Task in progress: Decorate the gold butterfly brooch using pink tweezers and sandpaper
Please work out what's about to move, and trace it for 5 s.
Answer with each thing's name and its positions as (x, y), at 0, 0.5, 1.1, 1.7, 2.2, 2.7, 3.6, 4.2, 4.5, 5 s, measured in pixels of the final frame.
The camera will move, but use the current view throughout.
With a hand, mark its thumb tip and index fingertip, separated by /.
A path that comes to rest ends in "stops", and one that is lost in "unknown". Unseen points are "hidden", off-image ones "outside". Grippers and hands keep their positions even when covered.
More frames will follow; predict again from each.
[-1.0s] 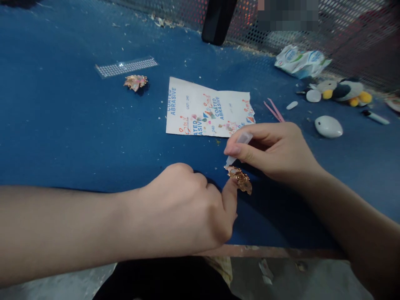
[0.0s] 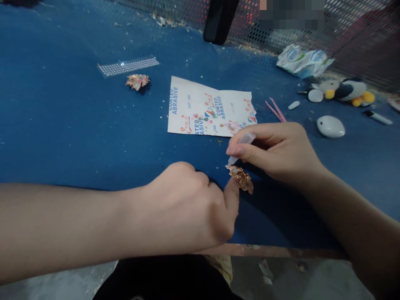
pink tweezers: (276, 111) (276, 111) (276, 111) (276, 111) (276, 111) (276, 111) (276, 111) (276, 111) (276, 111) (307, 97)
small translucent glue tube: (241, 147) (241, 146) (241, 147) (242, 147) (241, 147) (241, 147) (243, 148) (279, 97) hidden hidden
left hand: (218, 204)/(231, 183) (220, 203)/(230, 183) (220, 204)/(230, 185) (220, 202)/(227, 185) (221, 204)/(227, 186) (222, 203)/(229, 185) (223, 204)/(233, 182) (218, 204)/(239, 183) (234, 210)/(238, 180) (234, 213)/(238, 181)
right hand: (218, 153)/(236, 162) (219, 152)/(237, 161) (218, 154)/(235, 162) (219, 154)/(236, 162) (218, 154)/(235, 161) (220, 154)/(234, 161) (221, 157)/(236, 164) (287, 88)/(286, 90) (290, 112)/(290, 114) (284, 111)/(282, 113)

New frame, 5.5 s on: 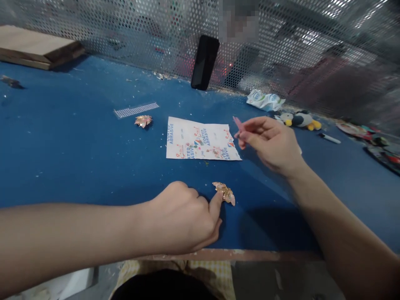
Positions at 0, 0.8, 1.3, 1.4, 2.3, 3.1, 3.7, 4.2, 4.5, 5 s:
pink tweezers: (239, 127) (222, 174) (222, 175) (222, 175) (220, 176) (227, 172) (224, 172) (224, 176) stops
left hand: (219, 220)/(221, 193) (208, 216)/(222, 194) (208, 214)/(221, 194) (208, 215)/(221, 194) (209, 214)/(221, 193) (210, 216)/(222, 192) (207, 214)/(222, 191) stops
right hand: (238, 134)/(239, 127) (220, 181)/(216, 180) (218, 183)/(216, 180) (218, 183)/(216, 180) (218, 184)/(214, 181) (226, 178)/(223, 176) (224, 179)/(221, 176) (222, 187)/(220, 182) stops

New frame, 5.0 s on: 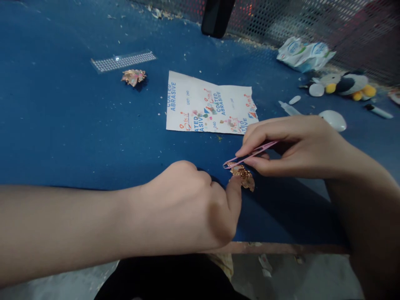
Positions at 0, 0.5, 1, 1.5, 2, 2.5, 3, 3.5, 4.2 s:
pink tweezers: (251, 154) (250, 152) (252, 142) (265, 150) (239, 158) (241, 157) (242, 160) (241, 163) (244, 167)
left hand: (218, 200)/(241, 176) (219, 202)/(239, 177) (233, 203)/(245, 180) (202, 91)/(242, 109) (209, 89)/(258, 125) (212, 87)/(256, 125) (220, 89)/(267, 133) unknown
right hand: (243, 167)/(240, 161) (240, 161)/(238, 160) (243, 148)/(243, 147) (247, 157)/(250, 154) (228, 159)/(221, 160) (229, 159)/(223, 157) (232, 161)/(225, 160) (230, 163)/(222, 164) (233, 168)/(229, 171)

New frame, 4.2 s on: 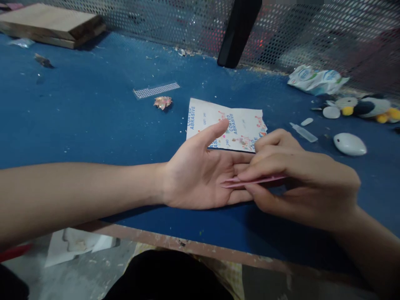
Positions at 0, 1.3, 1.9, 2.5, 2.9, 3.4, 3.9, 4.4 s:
pink tweezers: (252, 182) (301, 138) (266, 169) stops
left hand: (232, 121)/(289, 173) (261, 260)/(261, 250) (261, 257)/(266, 221) (269, 257)/(265, 222) (266, 257)/(266, 224) (262, 259)/(262, 221) (260, 254)/(264, 218) (259, 250)/(264, 217)
right hand: (243, 182)/(239, 183) (283, 144)/(286, 140) (259, 175)/(257, 172) stops

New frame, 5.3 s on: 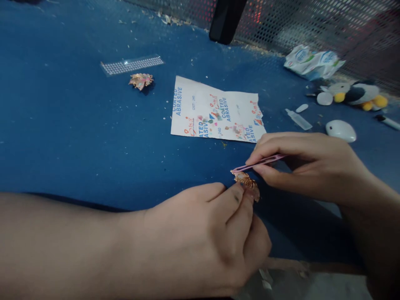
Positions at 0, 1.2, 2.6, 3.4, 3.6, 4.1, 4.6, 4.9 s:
pink tweezers: (258, 163) (265, 151) (264, 155) (265, 156) (269, 152) (265, 156) stops
left hand: (253, 252)/(258, 215) (250, 267)/(258, 227) (248, 262)/(257, 221) (252, 263)/(259, 221) (251, 266)/(258, 222) (249, 260)/(260, 221) (251, 264)/(259, 222) (248, 261)/(258, 221)
right hand: (251, 169)/(249, 169) (253, 156)/(252, 156) (253, 162)/(251, 160) (253, 162)/(252, 163) (258, 158)/(257, 157) (253, 163)/(251, 163) (251, 165)/(250, 165) (253, 167)/(250, 166)

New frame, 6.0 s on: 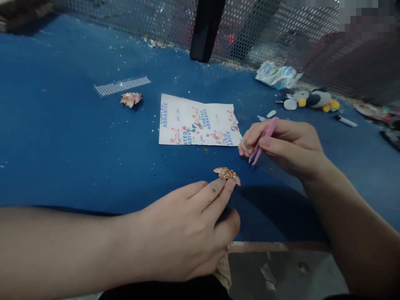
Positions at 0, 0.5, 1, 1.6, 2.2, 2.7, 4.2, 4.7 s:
gold butterfly brooch: (227, 175) (222, 173) (223, 169) (211, 155) (212, 158) (211, 156) (203, 161) (203, 161)
pink tweezers: (264, 142) (252, 163) (254, 165) (258, 165) (258, 162) (258, 159) hidden hidden
left hand: (230, 250)/(234, 212) (233, 246)/(227, 211) (225, 202)/(221, 191) (220, 169)/(213, 169) (215, 174)/(211, 174) (216, 172)/(207, 176) unknown
right hand: (257, 143)/(250, 144) (240, 192)/(223, 169) (239, 183)/(225, 173) (237, 180)/(228, 169) (238, 175)/(231, 173) (237, 171)/(230, 167) (263, 89)/(265, 86) (257, 93)/(261, 88)

